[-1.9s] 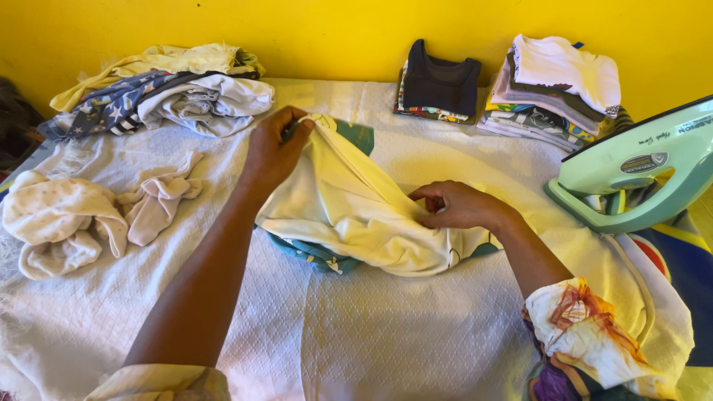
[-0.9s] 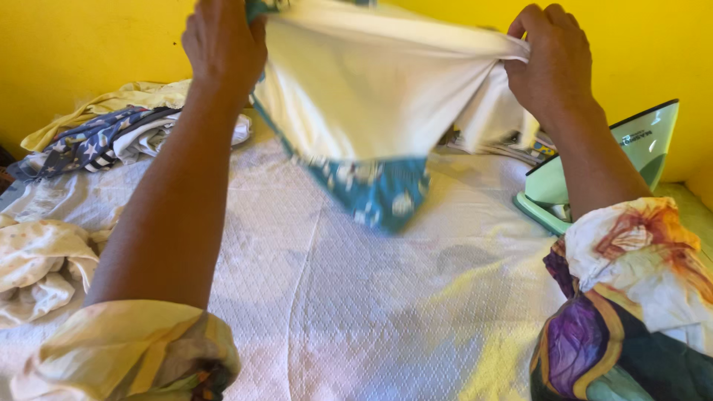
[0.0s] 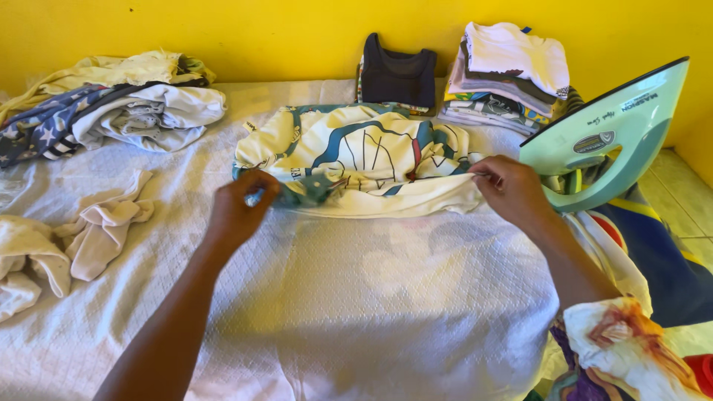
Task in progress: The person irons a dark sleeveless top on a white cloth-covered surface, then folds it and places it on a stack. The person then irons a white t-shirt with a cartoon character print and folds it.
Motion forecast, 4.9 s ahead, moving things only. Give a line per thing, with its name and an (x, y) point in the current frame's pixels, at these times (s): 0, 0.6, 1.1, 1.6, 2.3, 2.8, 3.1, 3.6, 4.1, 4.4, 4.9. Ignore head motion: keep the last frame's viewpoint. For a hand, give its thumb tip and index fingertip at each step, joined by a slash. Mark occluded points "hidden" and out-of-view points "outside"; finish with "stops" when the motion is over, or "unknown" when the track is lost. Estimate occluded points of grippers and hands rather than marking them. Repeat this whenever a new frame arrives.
white and teal cartoon t-shirt: (356, 159) (352, 182) (344, 182) (341, 184) (354, 212) outside (347, 105) (341, 163) (335, 159) (319, 156) (324, 154)
left hand: (275, 189)/(274, 184) (228, 227)/(204, 207) (207, 228)/(205, 233) (195, 218)/(200, 216) (196, 176)/(212, 187) outside (193, 141)/(182, 129) (212, 247)/(194, 211) (214, 251)/(200, 220) (189, 266)/(183, 237) (199, 193)/(200, 174)
right hand: (474, 180)/(472, 171) (489, 201)/(494, 194) (471, 154)/(467, 146) (491, 164)/(493, 157) (555, 182)/(542, 164) outside (540, 133)/(533, 119) (517, 201)/(508, 193) (296, 276)/(288, 254) (302, 245)/(288, 234) (276, 248)/(266, 220)

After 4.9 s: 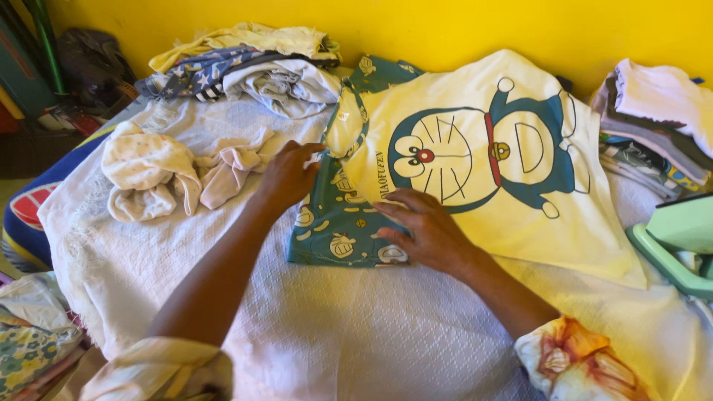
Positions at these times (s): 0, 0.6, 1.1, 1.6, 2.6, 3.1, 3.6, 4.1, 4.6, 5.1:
mint green clothes iron: (680, 243) (680, 243) (680, 243) (680, 243) (680, 243) (680, 243) (640, 175) (571, 223) (555, 221) (407, 180)
left hand: (318, 164)/(323, 146) (321, 160)/(314, 145) (309, 141)/(307, 140) (314, 141)/(308, 130) (410, 201)/(405, 167) (438, 218)/(433, 182) (433, 216)/(423, 181) (426, 214)/(415, 177) (380, 198)/(374, 165) (304, 171)/(290, 174)
right hand: (381, 237)/(378, 207) (373, 240)/(369, 205) (373, 239)/(370, 206) (375, 238)/(371, 207) (563, 244)/(594, 219) outside (667, 174)/(691, 160) (580, 202)/(584, 182) (560, 207)/(555, 186) (407, 162)/(404, 142)

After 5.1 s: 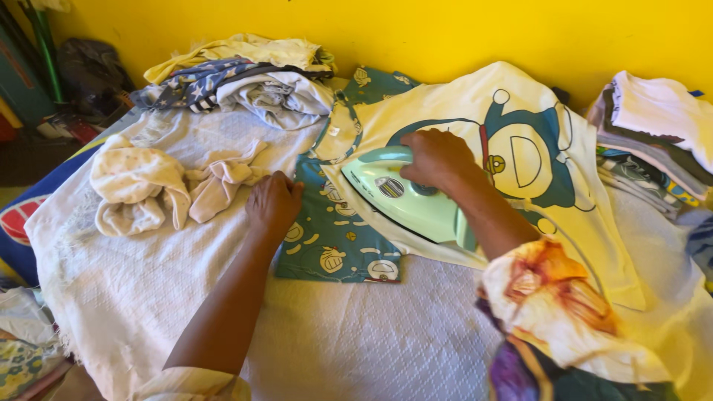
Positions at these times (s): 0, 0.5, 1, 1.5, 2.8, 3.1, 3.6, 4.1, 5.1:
mint green clothes iron: (407, 195) (383, 189) (413, 213) (332, 187) (347, 248) (315, 213) (342, 261) (347, 273) (354, 224)
left hand: (302, 185)/(287, 188) (303, 188)/(289, 194) (306, 218)/(288, 224) (294, 252)/(278, 255) (283, 262)/(268, 245) (278, 261)/(264, 246) (272, 270)/(260, 251) (265, 270)/(255, 251) (296, 251)/(278, 212)
right hand: (407, 177)/(404, 156) (386, 169)/(388, 154) (413, 194)/(413, 168) (337, 151)/(334, 141) (351, 227)/(355, 204) (317, 170)/(314, 159) (344, 244)/(338, 210) (349, 257)/(338, 222) (365, 197)/(371, 179)

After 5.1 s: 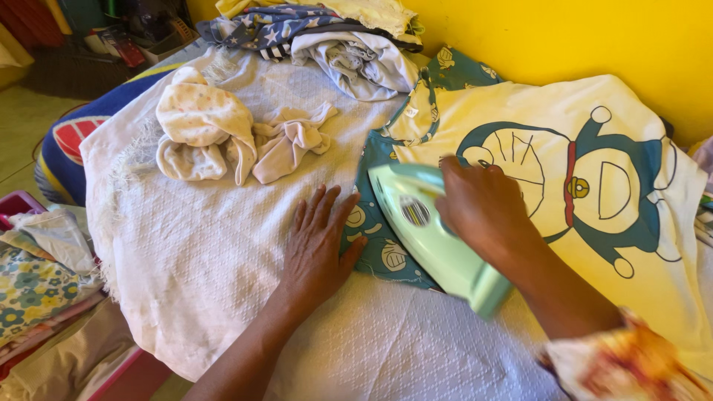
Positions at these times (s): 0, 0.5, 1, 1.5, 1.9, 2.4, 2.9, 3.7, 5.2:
mint green clothes iron: (435, 226) (433, 229) (410, 179) (526, 269) (603, 273) (468, 178) (487, 216) (680, 311) (520, 248)
left hand: (362, 238)/(353, 194) (360, 237)/(350, 194) (359, 236)/(346, 190) (357, 243)/(346, 191) (412, 181)/(406, 145) (401, 176)/(388, 141) (401, 177)/(389, 144) (425, 198)/(428, 175) (417, 183)/(419, 159)
right hand: (448, 199)/(459, 180) (445, 202)/(445, 183) (424, 145)/(422, 132) (529, 252)/(520, 208) (612, 254)/(618, 226) (475, 154)/(471, 133) (497, 194)/(491, 165) (698, 292)/(697, 259) (537, 223)/(527, 194)

